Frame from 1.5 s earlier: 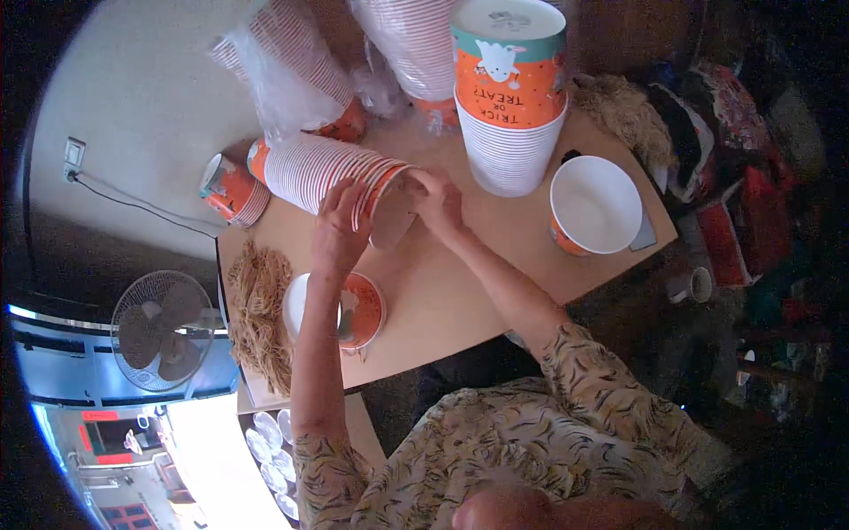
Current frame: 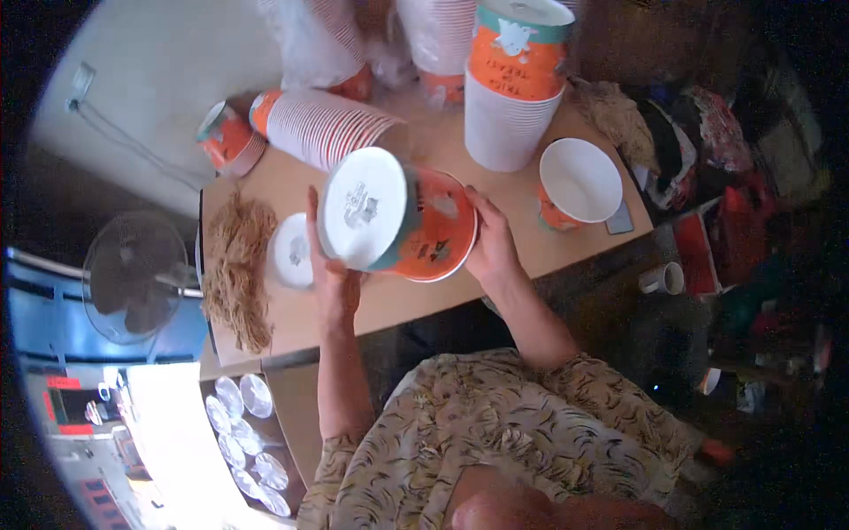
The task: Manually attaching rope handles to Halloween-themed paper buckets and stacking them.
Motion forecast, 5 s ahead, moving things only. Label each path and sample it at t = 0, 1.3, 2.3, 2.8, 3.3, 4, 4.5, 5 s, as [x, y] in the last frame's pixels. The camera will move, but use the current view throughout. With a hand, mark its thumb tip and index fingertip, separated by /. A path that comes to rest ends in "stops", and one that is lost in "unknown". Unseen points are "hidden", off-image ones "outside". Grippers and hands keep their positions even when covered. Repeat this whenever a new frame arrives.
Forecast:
orange Halloween paper bucket with rope handle: [398, 219] [296, 252] [288, 245] [297, 250] [306, 251] [313, 259] [326, 243] [320, 257]
left hand: [329, 270]/[308, 193] [225, 255]/[263, 230] [229, 251]/[240, 250] [267, 265]/[273, 262] [278, 260]/[284, 260] [308, 287]/[317, 284] [349, 291]/[349, 297] [322, 287]/[326, 286]
right hand: [474, 188]/[451, 179] [127, 112]/[152, 190] [245, 262]/[219, 171] [293, 248]/[233, 189] [311, 269]/[245, 214] [322, 277]/[265, 225] unknown

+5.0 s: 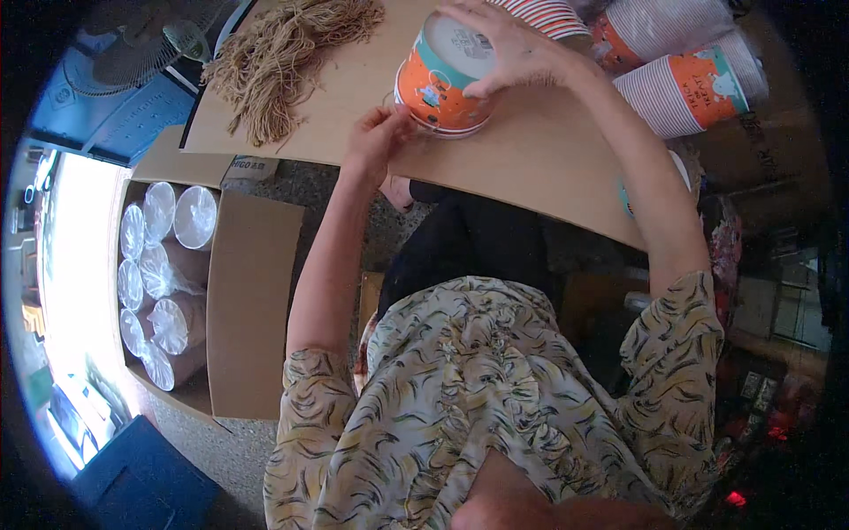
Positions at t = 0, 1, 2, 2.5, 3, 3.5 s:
orange Halloween paper bucket with rope handle: [448, 73] [442, 75] [453, 74] [508, 134] [524, 174] [522, 185]
short stack of orange Halloween buckets with rope handles: [446, 131] [446, 131] [444, 124] [461, 142] [469, 152] [470, 147]
left hand: [404, 108]/[405, 110] [399, 77]/[396, 57] [452, 137]/[402, 75] [450, 176]/[432, 138] [453, 137]/[455, 122] [487, 123]/[500, 113]
right hand: [474, 96]/[445, 5] [476, 90]/[434, 14] [482, 87]/[451, 14] [541, 174]/[518, 91] [557, 204]/[537, 174] [562, 207]/[538, 189]

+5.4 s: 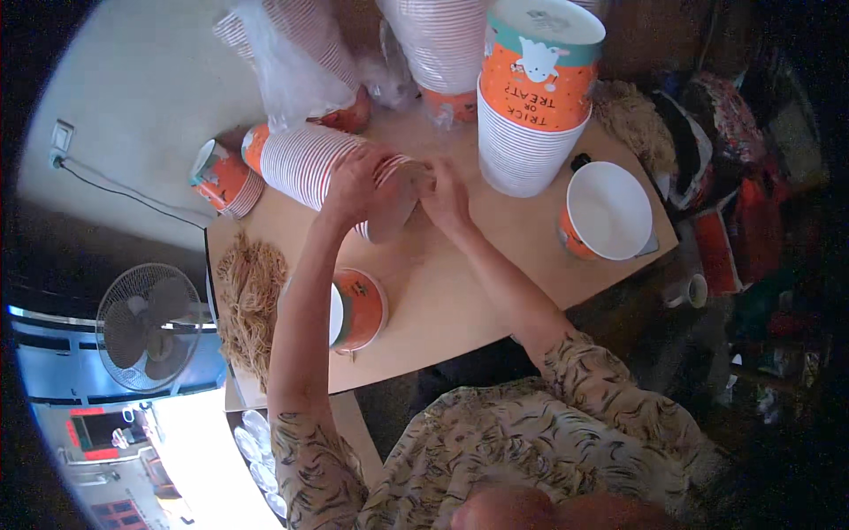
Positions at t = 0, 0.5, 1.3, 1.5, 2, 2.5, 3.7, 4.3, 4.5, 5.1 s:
orange Halloween paper bucket with rope handle: [353, 307] [353, 307] [353, 307] [353, 307] [353, 307] [353, 307] [353, 307] [384, 330] [365, 358] [365, 358]
orange Halloween paper bucket with rope handle: [390, 201] [389, 207] [392, 207] [395, 210] [410, 218] [420, 261] [422, 270] [453, 150] [395, 226] [363, 310]
short stack of orange Halloween buckets with rope handles: [381, 313] [381, 313] [381, 313] [381, 313] [381, 313] [381, 313] [381, 313] [421, 353] [410, 363] [339, 428]
left hand: [392, 180]/[391, 154] [395, 170]/[385, 163] [398, 170]/[390, 162] [399, 173]/[390, 165] [401, 169]/[401, 161] [302, 322]/[283, 273] [299, 311]/[276, 279] [355, 322]/[337, 292] [373, 360]/[357, 315] [362, 348]/[348, 337]
right hand: [421, 176]/[429, 168] [429, 160]/[430, 156] [359, 237]/[363, 238] [364, 241]/[369, 240] [413, 266]/[423, 262] [511, 235]/[488, 228] [439, 226]/[426, 142] [464, 14]/[445, 11] [345, 99]/[365, 91] [347, 286]/[351, 184]

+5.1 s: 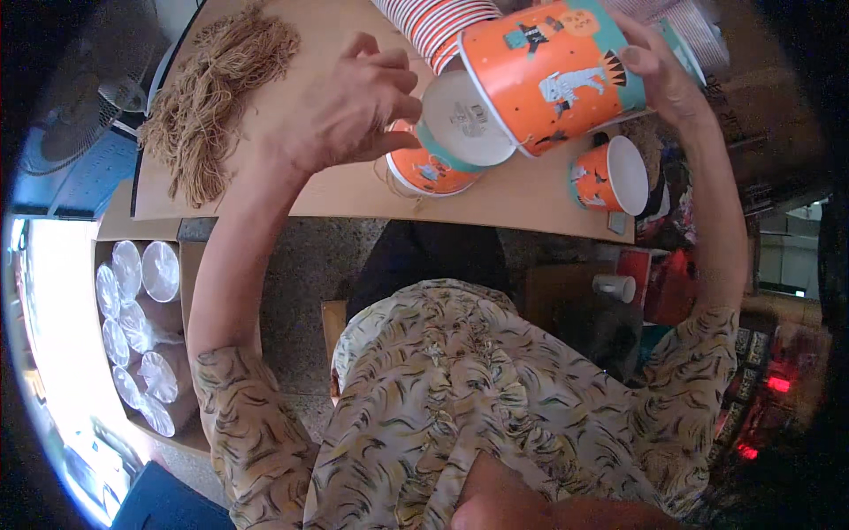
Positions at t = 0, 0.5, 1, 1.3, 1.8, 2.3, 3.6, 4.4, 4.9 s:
orange Halloween paper bucket with rope handle: [550, 77] [494, 98] [472, 114] [485, 107] [493, 105] [487, 109] [457, 125] [447, 128] [442, 123]
left hand: [409, 142]/[401, 120] [378, 155]/[376, 144] [377, 187]/[386, 170] [435, 200]/[435, 176] [459, 182]/[458, 171] [406, 174]/[401, 170] [443, 194]/[433, 187] [434, 205]/[431, 202] [394, 171]/[389, 150]
right hand: [626, 47]/[571, 5] [540, 101]/[542, 8] [490, 113]/[503, 27] [517, 87]/[520, 22] [562, 117]/[518, 12] [512, 120]/[512, 19] [473, 131]/[484, 33] [470, 138]/[463, 50] [467, 145]/[462, 57]

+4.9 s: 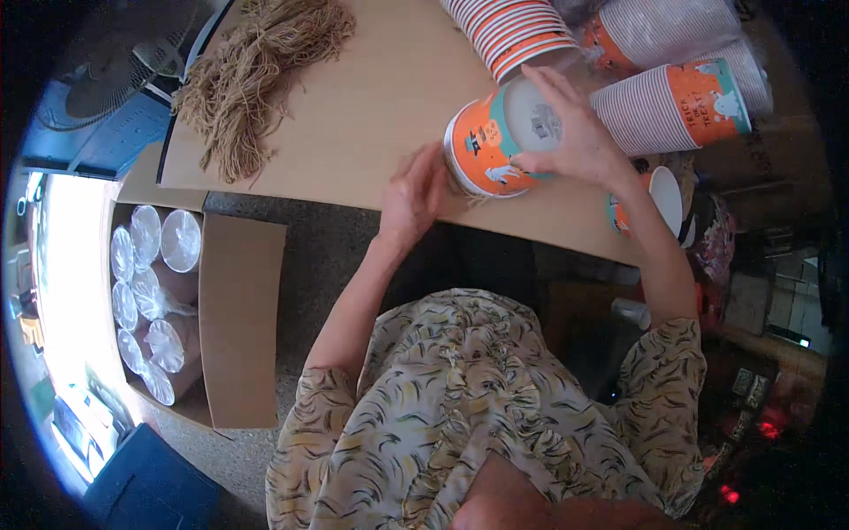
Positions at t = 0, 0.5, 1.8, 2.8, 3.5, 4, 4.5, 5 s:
orange Halloween paper bucket with rope handle: [507, 135] [525, 139] [440, 108] stops
orange Halloween paper bucket with rope handle: [539, 64] [539, 64] [524, 70] [522, 88] [606, 151] [613, 200] [606, 213] [651, 120]
short stack of orange Halloween buckets with rope handles: [459, 180] [482, 183] [418, 164] stops
left hand: [443, 172]/[440, 150] [472, 205]/[455, 115] [551, 49]/[558, 44] [552, 67]/[558, 59] [606, 175]/[625, 173] [614, 286]/[632, 283] [603, 316]/[625, 312] [534, 141]/[557, 154]
right hand: [522, 159]/[529, 69] [582, 140]/[562, 124] [548, 84]/[554, 82] [538, 77]/[537, 72] [624, 108]/[592, 115] [638, 152]/[591, 167] [632, 162]/[590, 161] [745, 139]/[686, 86]

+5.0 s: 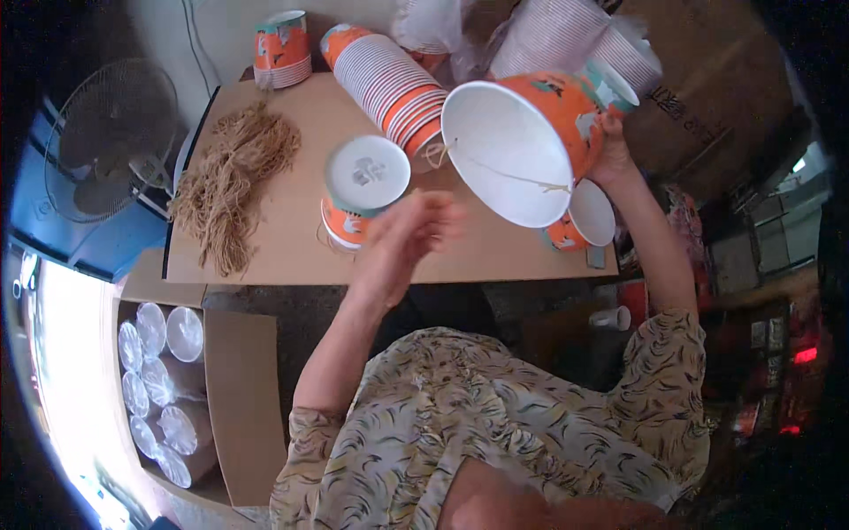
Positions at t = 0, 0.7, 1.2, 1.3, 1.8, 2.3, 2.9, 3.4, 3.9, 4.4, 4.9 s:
orange Halloween paper bucket with rope handle: [528, 143] [461, 126] [381, 130] [377, 132] [362, 142] [362, 143] [364, 153] [366, 166] [362, 180] [357, 183] [358, 186]
left hand: [417, 196]/[445, 200] [304, 153]/[335, 128] [279, 154]/[303, 151] [282, 167]/[304, 163] [360, 215]/[351, 211] [365, 212]/[356, 204] [302, 190]/[305, 165] [312, 178]/[311, 160] [328, 158]/[333, 148] [317, 174]/[322, 163] [321, 191]/[322, 174]
right hand: [608, 113]/[554, 100] [544, 96]/[509, 73] [426, 110]/[404, 48] [417, 109]/[397, 51] [377, 118]/[368, 61] [382, 114]/[376, 56] [397, 150]/[379, 72] [391, 180]/[357, 100] [389, 188]/[351, 129] [369, 204]/[355, 128] [361, 205]/[362, 136]

